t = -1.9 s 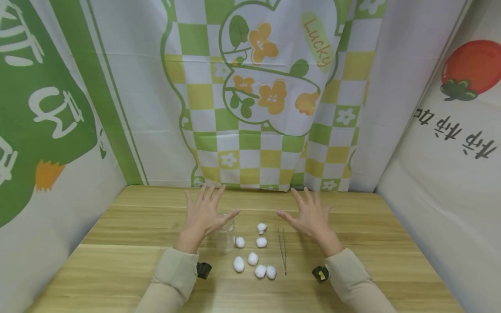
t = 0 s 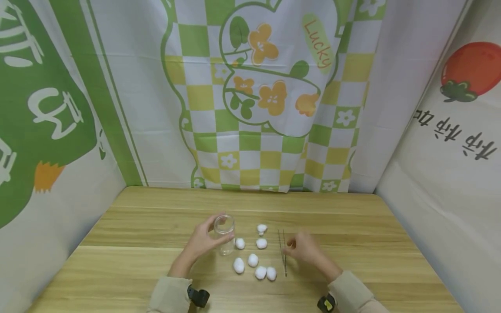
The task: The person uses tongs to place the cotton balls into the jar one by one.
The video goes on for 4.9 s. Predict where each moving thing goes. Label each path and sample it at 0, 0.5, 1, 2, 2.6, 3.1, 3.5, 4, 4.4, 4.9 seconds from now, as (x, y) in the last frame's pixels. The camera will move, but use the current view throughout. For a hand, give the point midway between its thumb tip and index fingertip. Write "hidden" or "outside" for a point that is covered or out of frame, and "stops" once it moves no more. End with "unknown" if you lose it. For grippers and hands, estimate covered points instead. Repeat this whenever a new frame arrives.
metal tongs: (283, 253) (283, 253) (283, 253) (286, 250) (286, 241) (286, 239) (284, 235) (280, 234) stops
left hand: (223, 223) (224, 224) (224, 227) (224, 230) (226, 234) stops
right hand: (278, 247) (276, 254) (275, 255) (280, 253) (280, 242) (281, 239) (277, 233) (273, 232) stops

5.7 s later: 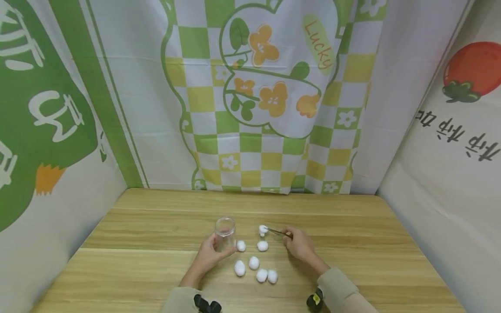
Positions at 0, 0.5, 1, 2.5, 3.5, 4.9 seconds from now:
metal tongs: (279, 233) (280, 230) (275, 227) (263, 220) (251, 224) (247, 228)
white cotton ball: (263, 230) (262, 225) (257, 222) (243, 216) (230, 220) (229, 244)
right hand: (275, 233) (276, 230) (271, 226) (260, 221) (248, 224) (245, 228)

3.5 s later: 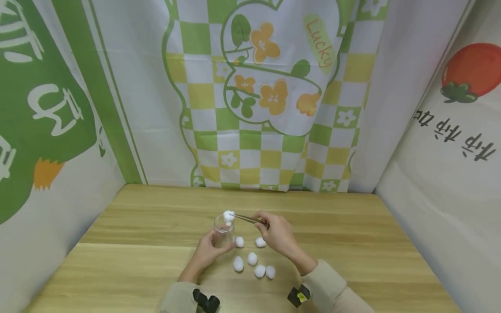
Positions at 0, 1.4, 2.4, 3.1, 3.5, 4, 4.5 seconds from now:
metal tongs: (250, 220) (246, 224) (259, 226) (261, 231) (257, 237) (255, 243) (255, 243)
white cotton ball: (229, 217) (228, 240) stops
right hand: (247, 220) (244, 225) (255, 226) (257, 233) (255, 239) (253, 243) (251, 244)

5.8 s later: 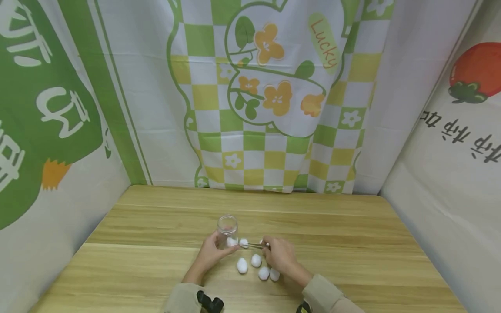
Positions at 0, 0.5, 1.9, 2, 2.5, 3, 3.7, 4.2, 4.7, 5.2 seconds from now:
metal tongs: (258, 246) (259, 243) (262, 233) (262, 231) (264, 227) (262, 224) (256, 223) (251, 224) (247, 226) (251, 224)
white cotton ball: (243, 243) (244, 239) (246, 228) (246, 226) (247, 223) (244, 219) (237, 218) (233, 219) (225, 245) (225, 245)
right hand: (256, 246) (257, 243) (260, 234) (261, 233) (262, 228) (260, 225) (254, 224) (250, 225) (246, 227) (251, 225)

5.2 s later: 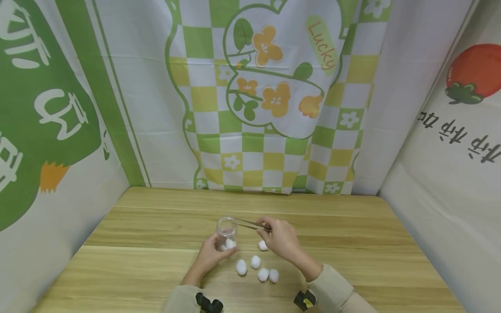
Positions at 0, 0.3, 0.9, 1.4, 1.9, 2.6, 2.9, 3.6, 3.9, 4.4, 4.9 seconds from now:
metal tongs: (250, 225) (255, 226) (263, 228) (268, 231) (274, 235) (278, 240) (280, 241) (280, 244) stops
right hand: (250, 226) (253, 228) (260, 229) (265, 233) (269, 238) (274, 242) (276, 243) (277, 244) (277, 245) stops

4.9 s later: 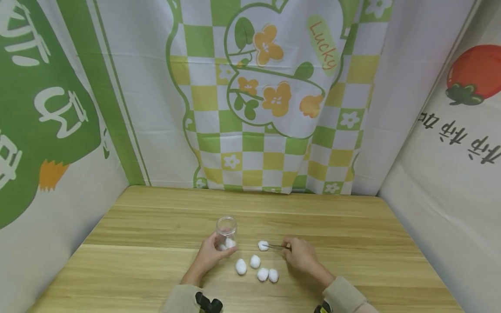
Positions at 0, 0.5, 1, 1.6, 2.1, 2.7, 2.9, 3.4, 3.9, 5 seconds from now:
metal tongs: (278, 247) (278, 246) (277, 244) (273, 240) (272, 236) (269, 232) (267, 230) (260, 228) (255, 227) (251, 228)
white cotton ball: (263, 245) (262, 244) (261, 241) (257, 237) (255, 233) (251, 229) (249, 226) (241, 223) (237, 223) (233, 244)
right hand: (275, 248) (274, 246) (274, 245) (271, 242) (270, 238) (266, 234) (265, 232) (258, 229) (254, 229) (251, 231)

